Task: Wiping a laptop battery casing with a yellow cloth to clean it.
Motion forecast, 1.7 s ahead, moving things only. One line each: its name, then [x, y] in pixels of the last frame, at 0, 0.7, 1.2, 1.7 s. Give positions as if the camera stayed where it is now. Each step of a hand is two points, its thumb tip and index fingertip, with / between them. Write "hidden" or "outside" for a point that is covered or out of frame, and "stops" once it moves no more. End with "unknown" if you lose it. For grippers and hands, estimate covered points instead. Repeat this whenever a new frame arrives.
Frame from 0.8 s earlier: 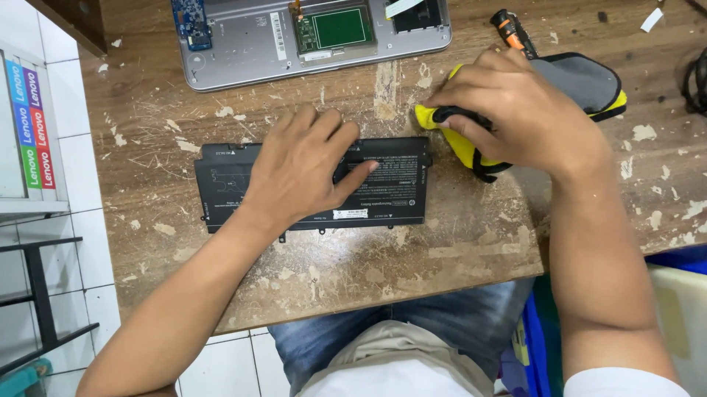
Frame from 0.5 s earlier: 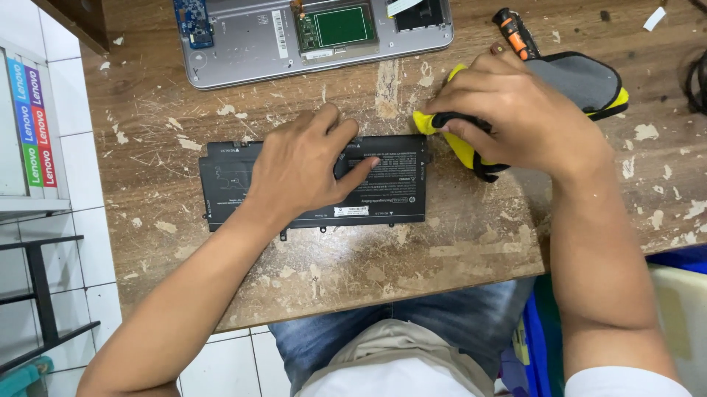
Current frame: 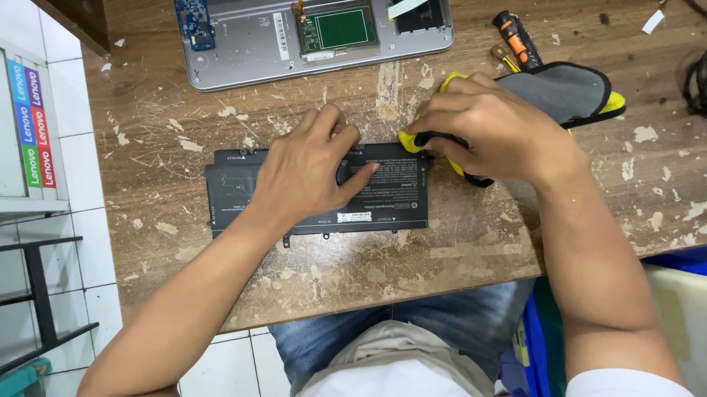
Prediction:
black laptop battery: [318, 191] [318, 191] [323, 177] [324, 182]
left hand: [376, 164]/[346, 146] [373, 152]/[339, 143] [377, 133]/[354, 121] [375, 140]/[361, 127]
right hand: [429, 143]/[409, 132] [428, 145]/[409, 136] [439, 126]/[419, 125] [437, 136]/[416, 136]

